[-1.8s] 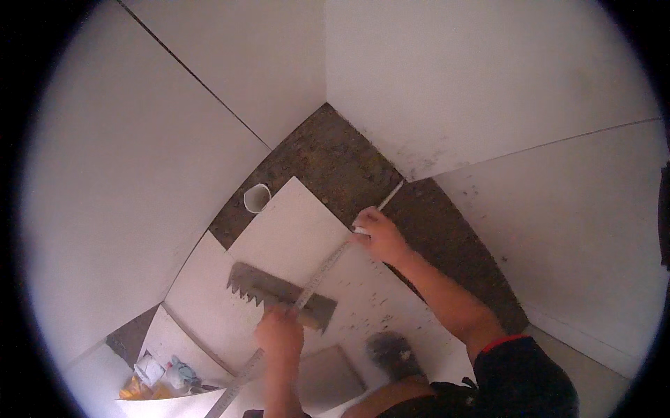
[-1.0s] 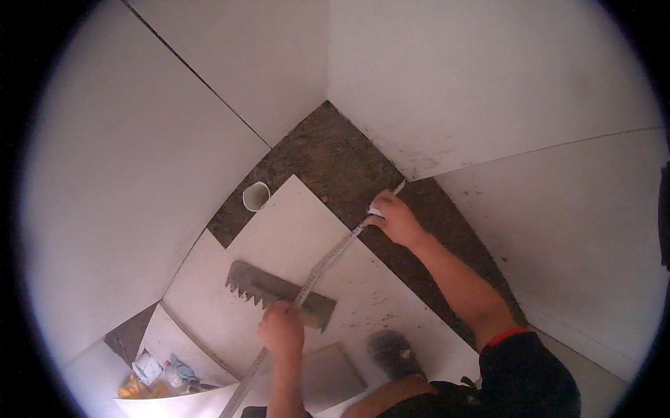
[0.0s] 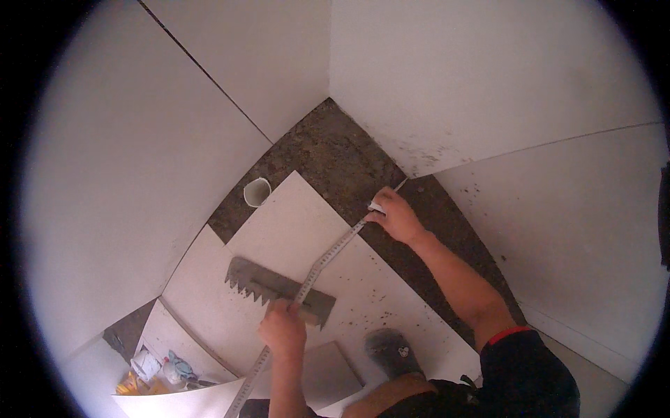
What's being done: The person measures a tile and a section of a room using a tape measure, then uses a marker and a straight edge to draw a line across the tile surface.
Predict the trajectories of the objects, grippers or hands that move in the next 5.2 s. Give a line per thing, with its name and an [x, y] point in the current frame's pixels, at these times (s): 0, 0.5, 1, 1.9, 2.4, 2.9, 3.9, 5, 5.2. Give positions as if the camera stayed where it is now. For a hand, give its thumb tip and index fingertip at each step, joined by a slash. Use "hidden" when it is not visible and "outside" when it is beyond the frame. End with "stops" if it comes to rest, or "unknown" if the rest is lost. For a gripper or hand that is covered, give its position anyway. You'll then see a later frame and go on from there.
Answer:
white measuring tape strip: [307, 285] [300, 296] outside hidden outside outside hidden hidden hidden
white and purple marker pen: [377, 207] [383, 207] [361, 272] [226, 351] [258, 297] [254, 367] outside outside hidden
left hand: [296, 305]/[289, 309] [288, 319]/[286, 321] outside unknown
right hand: [369, 218]/[375, 207] [375, 221]/[381, 209] [357, 281]/[357, 268] [218, 354]/[224, 356] [228, 282]/[238, 284] outside outside unknown

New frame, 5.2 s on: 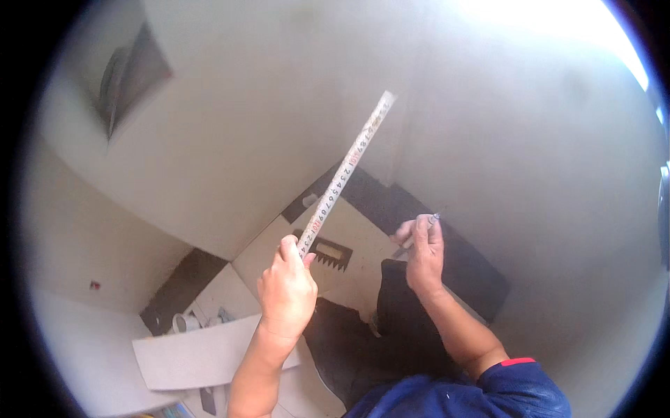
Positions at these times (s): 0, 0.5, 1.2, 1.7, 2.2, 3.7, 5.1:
white measuring tape strip: [330, 199] [405, 258] [405, 239] [409, 219] [413, 221] [410, 218] [339, 282]
white and purple marker pen: [417, 236] [478, 249] [482, 301] [489, 306] [488, 306] hidden hidden
left hand: [311, 260]/[296, 243] [345, 281]/[324, 278] [307, 173]/[303, 170] [358, 184]/[356, 183] [371, 189]/[368, 190] [379, 190]/[377, 190] [219, 342]/[219, 335]
right hand: [415, 221]/[404, 228] [473, 239]/[471, 248] [483, 289]/[477, 292] [494, 295]/[488, 299] [495, 296]/[491, 299] [502, 296]/[499, 299] [572, 136]/[562, 129]

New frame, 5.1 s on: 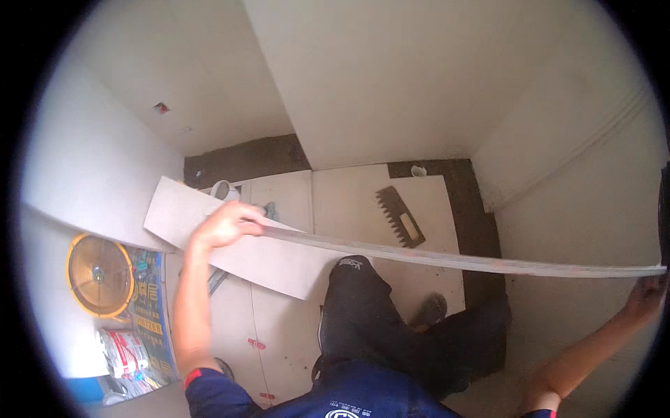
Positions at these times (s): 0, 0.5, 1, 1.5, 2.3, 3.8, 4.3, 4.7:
white measuring tape strip: [450, 260] [506, 178] [327, 173] [346, 219] [361, 256] stops
white and purple marker pen: hidden [563, 147] [409, 224] [316, 220] [313, 239] [292, 230] [288, 229] [286, 229]
left hand: [261, 232]/[266, 226] [453, 214]/[449, 197] [416, 230]/[411, 218] [330, 220]/[324, 222] [319, 244]/[314, 238] [301, 237]/[294, 232] stops
right hand: [653, 284]/[651, 272] [535, 126]/[529, 129] [416, 231]/[415, 224] [399, 263]/[405, 268] [411, 273]/[413, 272] [406, 273]/[414, 271] stops

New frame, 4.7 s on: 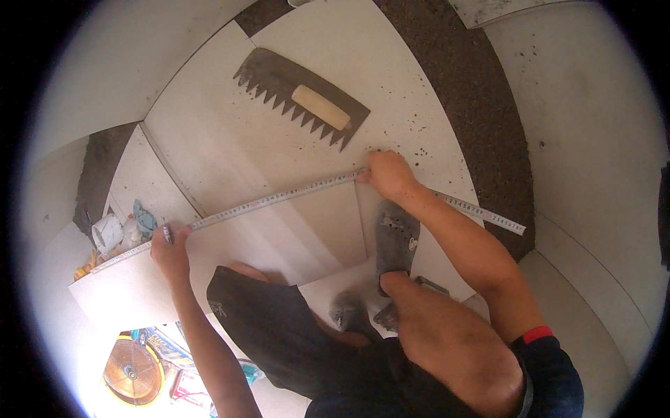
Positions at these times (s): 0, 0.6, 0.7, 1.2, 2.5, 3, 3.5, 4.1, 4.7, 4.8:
white measuring tape strip: [288, 194] [284, 195] [279, 197] [257, 206] [204, 220] [203, 218] [204, 221] [203, 221] [226, 213] [222, 216]
white and purple marker pen: [167, 234] [169, 235] [169, 235] [169, 235] [107, 290] [106, 287] [106, 286] [107, 288] [100, 283] [98, 285]
left hand: [186, 229]/[172, 229] [185, 229]/[171, 229] [185, 229]/[171, 229] [185, 231]/[172, 229] [112, 292]/[109, 289] [107, 287]/[107, 286] [107, 287]/[107, 285] [108, 290]/[109, 288] [103, 289]/[101, 284] [100, 292]/[98, 287]
right hand: [361, 181]/[373, 169] [362, 179]/[364, 171] [363, 180]/[363, 172] [361, 179]/[358, 173] [382, 168]/[379, 162] [384, 173]/[378, 162] [382, 171]/[375, 161] [380, 172]/[375, 162] [372, 177]/[367, 169] [371, 178]/[365, 170]

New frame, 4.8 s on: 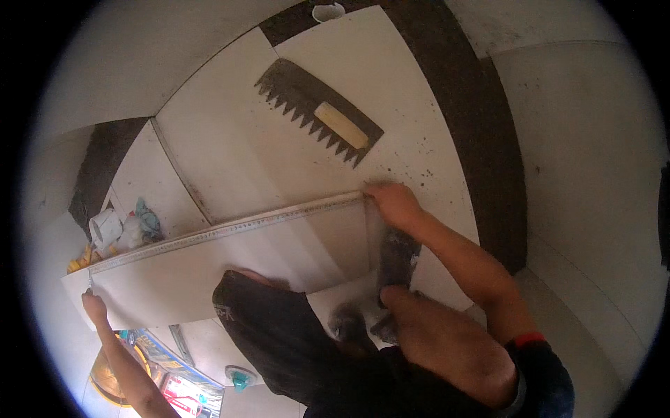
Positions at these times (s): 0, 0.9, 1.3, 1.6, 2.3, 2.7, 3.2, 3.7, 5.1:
white measuring tape strip: [225, 230] [225, 225] [202, 245] [202, 247] [210, 246] [205, 248] [162, 221] hidden hidden
white and purple marker pen: [90, 288] [116, 265] [105, 300] [105, 302] [107, 304] [109, 303] [126, 364] hidden [155, 121]
left hand: [92, 296]/[90, 291] [119, 271]/[117, 268] [105, 303]/[106, 301] [107, 305]/[108, 302] [109, 307]/[111, 308] [110, 304]/[112, 306] [115, 359]/[118, 356] unknown
right hand: [377, 199]/[371, 191] [402, 203]/[400, 196] [386, 198]/[379, 190] [387, 202]/[379, 192] [388, 194]/[381, 190] [385, 193]/[381, 188] [373, 186]/[368, 179] unknown

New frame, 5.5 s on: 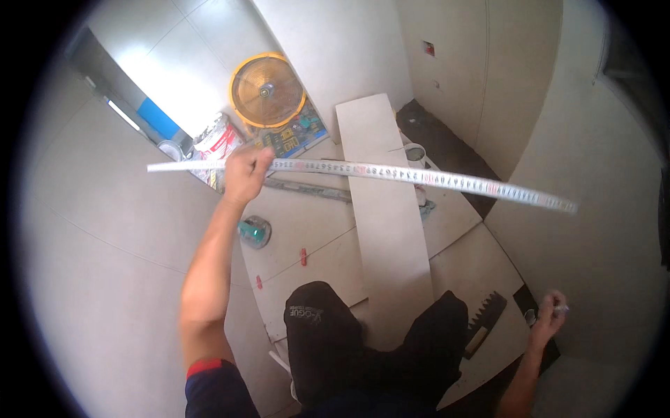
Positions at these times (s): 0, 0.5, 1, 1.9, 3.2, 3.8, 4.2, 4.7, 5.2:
white measuring tape strip: [351, 168] [337, 194] [352, 167] [366, 169] [368, 170] [366, 173] [367, 173] [358, 114] [353, 103]
white and purple marker pen: [559, 310] [558, 280] [450, 187] [407, 161] [416, 171] [402, 171] [401, 171] [405, 174] [394, 155]
left hand: [275, 152]/[262, 165] [281, 160]/[264, 168] [313, 154]/[307, 157] [340, 173]/[342, 180] [345, 172]/[344, 178] [342, 172]/[341, 179] [342, 172]/[341, 178] [337, 121]/[337, 126] [334, 111]/[335, 113]
right hand: [550, 299]/[551, 294] [552, 274]/[548, 256] [429, 195]/[434, 199] [394, 160]/[397, 164] [416, 169]/[422, 166] [401, 164]/[404, 169] [400, 165]/[401, 170] [408, 169]/[411, 171] [395, 150]/[397, 154]

